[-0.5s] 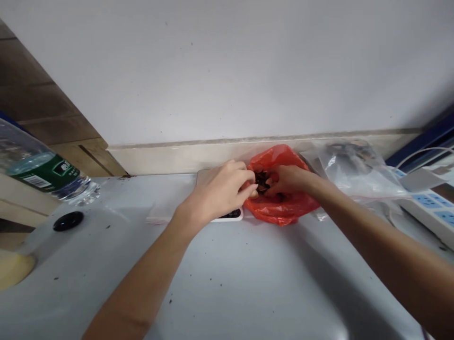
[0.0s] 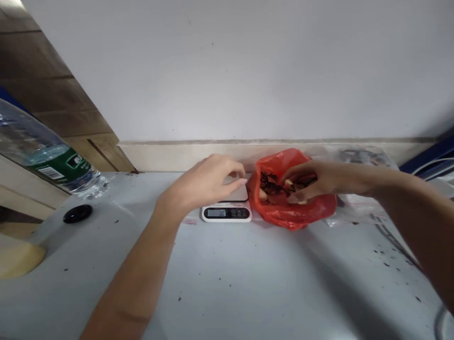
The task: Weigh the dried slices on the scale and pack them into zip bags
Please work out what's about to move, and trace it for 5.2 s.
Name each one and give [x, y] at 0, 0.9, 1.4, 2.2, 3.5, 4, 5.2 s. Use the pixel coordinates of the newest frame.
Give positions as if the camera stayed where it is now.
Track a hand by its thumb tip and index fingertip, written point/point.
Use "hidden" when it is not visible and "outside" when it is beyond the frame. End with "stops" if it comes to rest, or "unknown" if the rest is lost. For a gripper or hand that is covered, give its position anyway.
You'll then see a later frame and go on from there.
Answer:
clear zip bag: [187, 217] [187, 217] [180, 207] [177, 202] [211, 167] [191, 179] [187, 177]
small handful of dried slices: [301, 182] [224, 185] [227, 184] [227, 184] [227, 184] [223, 186] [180, 193]
left hand: [240, 179]/[241, 187] [188, 198]/[187, 196] [186, 219]/[185, 212] [184, 197]/[185, 193] [226, 195]/[222, 137] [197, 195]/[200, 164] [208, 186]/[206, 169]
right hand: [286, 200]/[289, 195] [221, 173]/[228, 179] [235, 174]/[231, 164] [237, 154]/[234, 156] [211, 170]/[216, 174] [221, 184]/[226, 170] [214, 155]/[214, 154]

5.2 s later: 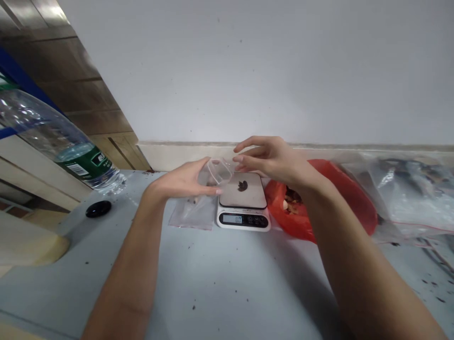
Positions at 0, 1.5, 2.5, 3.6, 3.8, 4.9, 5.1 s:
clear zip bag: [209, 181] [249, 183] [250, 184] [255, 181] [256, 183] [258, 187] [256, 191]
small handful of dried slices: [199, 196] [253, 199] [252, 201] [261, 193] [262, 195] [258, 203] [260, 206]
left hand: [227, 190]/[224, 171] [249, 153]/[236, 160] [237, 156]/[230, 164] [257, 158]/[254, 164] [259, 162]/[252, 173] [245, 171]/[236, 182] [245, 171]/[234, 181]
right hand: [235, 158]/[234, 156] [259, 174]/[293, 171] [264, 165]/[280, 170] [252, 165]/[269, 171] [252, 168]/[267, 175] [268, 165]/[284, 167] [276, 165]/[287, 167]

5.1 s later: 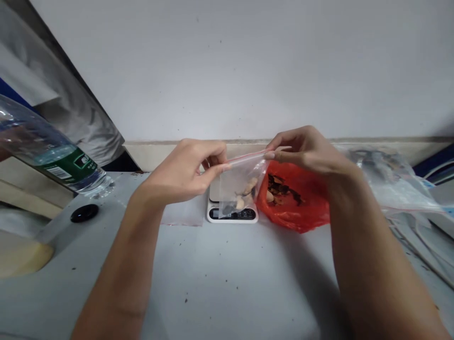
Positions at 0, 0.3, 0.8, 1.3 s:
clear zip bag: [240, 184] [243, 182] [266, 166] [380, 172]
small handful of dried slices: [241, 196] [245, 196] [263, 176] hidden
left hand: [228, 166]/[218, 176] [227, 163]/[219, 174] [278, 135]/[286, 141] [293, 194]/[301, 199]
right hand: [257, 159]/[268, 161] [261, 156]/[277, 160] [270, 168]/[265, 176] [391, 175]/[366, 154]

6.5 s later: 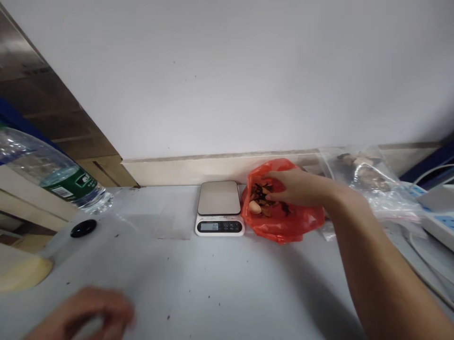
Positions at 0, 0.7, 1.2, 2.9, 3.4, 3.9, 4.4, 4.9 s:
handful of brown dried slices: hidden [257, 193] [257, 199] [235, 182] [201, 199] [206, 199] stops
single dried slice: hidden hidden hidden hidden hidden [193, 203] [191, 204] [208, 203]
right hand: [273, 198]/[271, 201] [257, 211]/[253, 196] [267, 210]/[252, 201] [250, 189]/[245, 190] [224, 201]/[211, 199] [221, 188]/[215, 189] [237, 183]/[222, 184] [241, 188]/[225, 186]

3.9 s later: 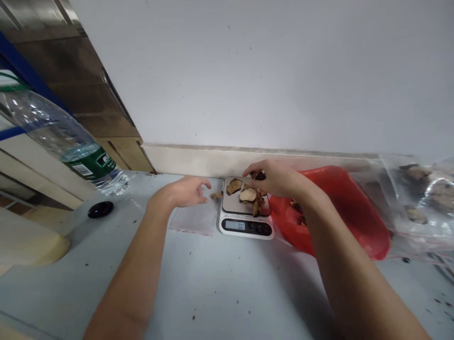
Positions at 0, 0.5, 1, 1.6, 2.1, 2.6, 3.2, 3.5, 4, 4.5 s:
clear zip bag: [194, 215] [194, 215] [194, 215] [197, 210] [190, 214] [197, 209] [216, 185] [228, 183] [227, 185] [230, 187]
single dried slice: [215, 196] [213, 197] [236, 199] [236, 199] [234, 194] hidden hidden hidden hidden hidden
left hand: [207, 201]/[209, 191] [213, 198]/[208, 197] [225, 190]/[221, 186] [195, 223]/[201, 212] [191, 218]/[199, 208] [198, 210]/[204, 198] [221, 179]/[206, 163] [244, 221]/[243, 150] [241, 204]/[237, 162] [247, 208]/[246, 161]
right hand: [252, 184]/[242, 185] [273, 181]/[253, 180] [277, 186]/[255, 182] [277, 191]/[263, 190] [237, 196]/[233, 198] [275, 190]/[265, 187] [246, 187]/[237, 194] [224, 183]/[243, 186] [239, 183]/[241, 173] [252, 195]/[234, 201]

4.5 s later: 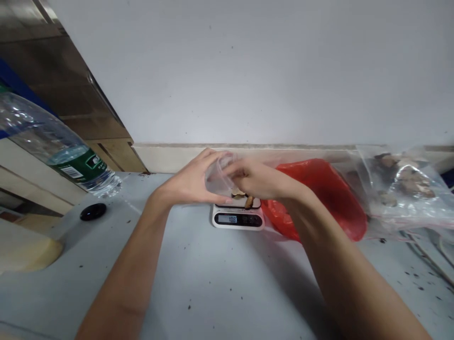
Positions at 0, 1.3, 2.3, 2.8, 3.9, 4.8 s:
clear zip bag: [219, 181] [207, 194] [208, 194] [211, 193] [214, 179] [202, 186]
handful of brown dried slices: [244, 198] [242, 188] [239, 181] [226, 169] [211, 202] [192, 207]
left hand: [237, 201]/[235, 157] [223, 207]/[223, 178] [225, 210]/[223, 187] [237, 197]/[229, 176] [235, 191]/[233, 159] [218, 189]/[213, 168]
right hand: [241, 189]/[224, 195] [248, 198]/[226, 195] [244, 186]/[232, 185] [227, 177]/[218, 169] [228, 167]/[223, 166] [224, 196]/[220, 193]

